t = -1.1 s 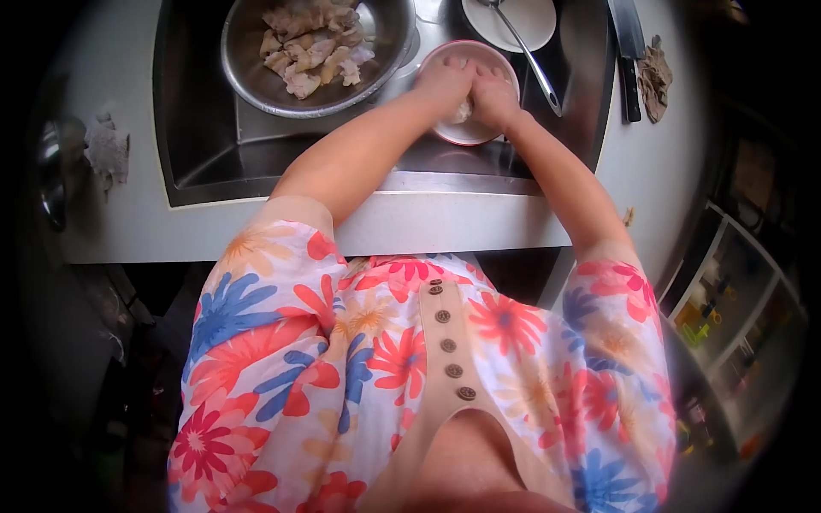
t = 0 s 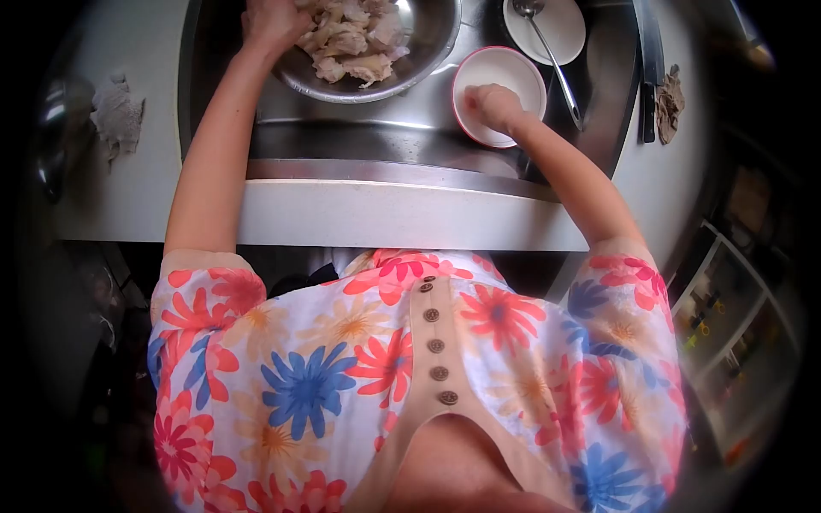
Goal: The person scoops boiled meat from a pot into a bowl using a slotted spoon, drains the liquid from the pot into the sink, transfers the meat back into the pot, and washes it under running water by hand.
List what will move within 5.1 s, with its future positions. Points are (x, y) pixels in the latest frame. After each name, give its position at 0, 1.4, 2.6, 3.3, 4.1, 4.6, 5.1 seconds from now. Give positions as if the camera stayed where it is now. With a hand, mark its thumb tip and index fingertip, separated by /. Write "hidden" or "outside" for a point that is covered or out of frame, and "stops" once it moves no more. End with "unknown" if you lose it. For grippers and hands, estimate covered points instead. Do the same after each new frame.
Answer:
stainless steel pot: (362, 26) (411, 25) (423, 24) (424, 22) (426, 18) (425, 9) (426, 4)
boiled meat pieces: (353, 38) (353, 38) (404, 19) (416, 32) (406, 16) (405, 7) (407, 0)
left hand: (303, 8)/outside (326, 6)/outside (359, 0)/outside (337, 1)/outside outside outside outside

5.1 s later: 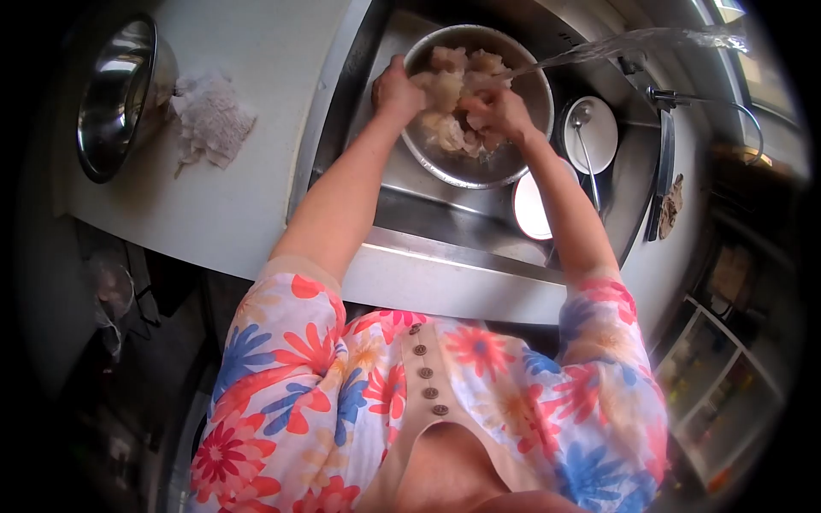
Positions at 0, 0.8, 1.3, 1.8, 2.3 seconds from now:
white bowl with red rim: (544, 199) (544, 199) (544, 199) (545, 198) (576, 219)
right hand: (469, 104)/(475, 91) (459, 103)/(471, 80) (452, 108)/(477, 77) (564, 213)/(569, 215) (608, 218)/(607, 220)

